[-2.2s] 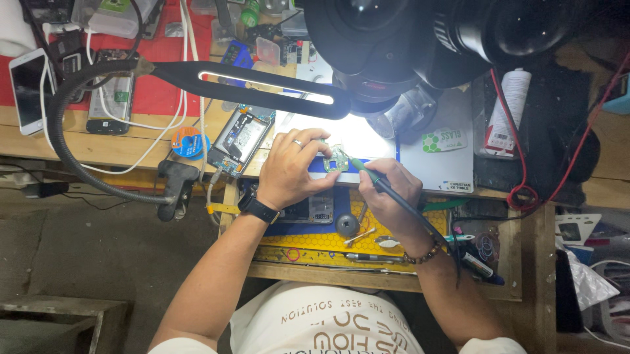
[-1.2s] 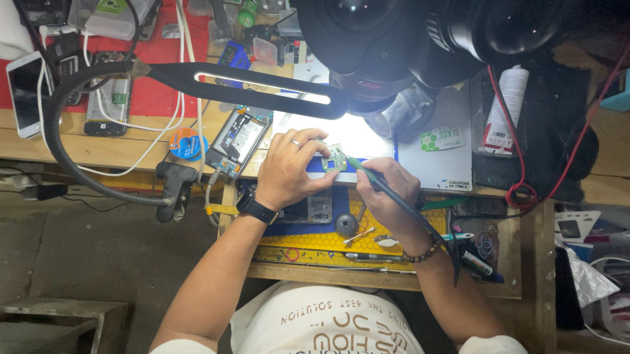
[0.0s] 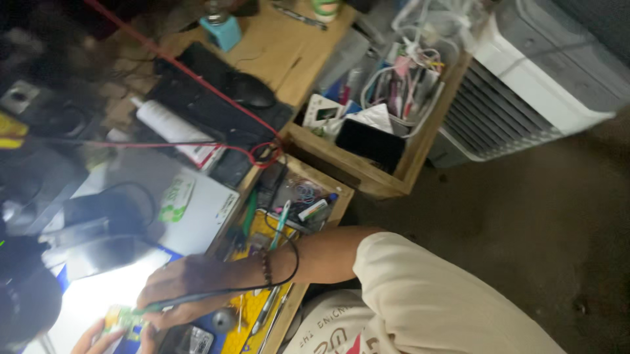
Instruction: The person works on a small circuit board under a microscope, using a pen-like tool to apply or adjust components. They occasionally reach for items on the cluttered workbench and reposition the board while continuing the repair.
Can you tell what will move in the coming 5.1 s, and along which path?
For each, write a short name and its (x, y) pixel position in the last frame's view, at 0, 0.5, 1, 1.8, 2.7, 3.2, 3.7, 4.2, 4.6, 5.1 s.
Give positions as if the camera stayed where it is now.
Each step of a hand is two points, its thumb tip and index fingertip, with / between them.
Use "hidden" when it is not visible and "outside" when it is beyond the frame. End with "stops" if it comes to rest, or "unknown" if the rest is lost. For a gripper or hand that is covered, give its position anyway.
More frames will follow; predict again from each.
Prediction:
small green circuit board: hidden hidden (117, 338) outside (60, 353) (61, 352) (59, 352) (58, 353) outside outside
green-handled soldering iron: (177, 301) (178, 312) (161, 313) (120, 314) (124, 305) stops
right hand: (155, 327)/(146, 312) (152, 324)/(138, 316) (149, 337)/(136, 316) (87, 333)/(83, 325) (93, 324)/(90, 313) (92, 324)/(89, 314) (91, 323)/(87, 316) (90, 327)/(85, 318) stops

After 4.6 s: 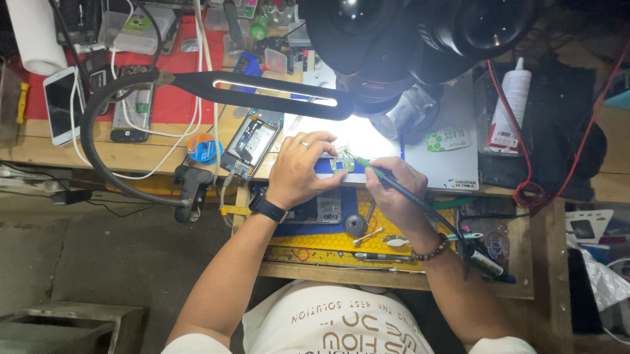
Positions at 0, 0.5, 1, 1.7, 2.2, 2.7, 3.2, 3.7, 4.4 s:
left hand: (342, 175)/(332, 155) (341, 176)/(330, 157) (340, 175)/(330, 158) (341, 175)/(330, 157) (340, 175)/(331, 157) (341, 176)/(331, 153) (340, 175)/(331, 140) stops

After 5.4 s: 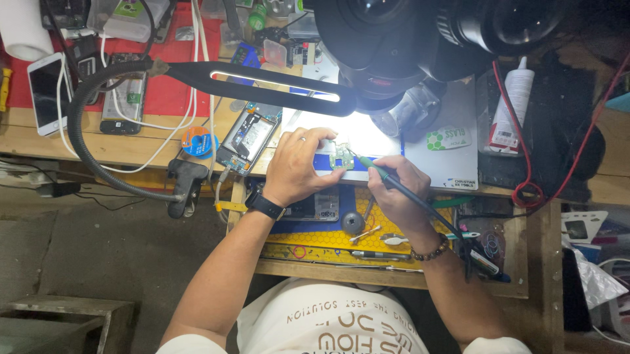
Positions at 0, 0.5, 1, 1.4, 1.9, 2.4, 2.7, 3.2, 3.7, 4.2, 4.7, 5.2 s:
green-handled soldering iron: (393, 182) (391, 181) (391, 179) (428, 169) outside (615, 26) (592, 3) outside hidden hidden hidden hidden
right hand: (371, 169)/(379, 163) (369, 169)/(377, 162) (369, 168)/(377, 161) (405, 158)/(404, 154) outside outside outside outside outside (524, 40)/(530, 40) (458, 225)/(459, 221) (435, 264)/(427, 256)

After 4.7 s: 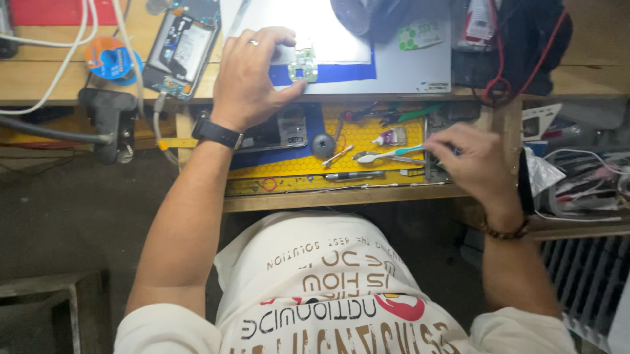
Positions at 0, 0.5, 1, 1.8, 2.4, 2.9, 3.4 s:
thin cotton swab: (380, 186) (380, 186) (384, 187) (403, 164) (428, 146) hidden hidden
right hand: (430, 141)/(432, 136) (408, 186)/(400, 180) (381, 197)/(391, 185) (401, 169)/(402, 161) (416, 147)/(422, 142) outside outside

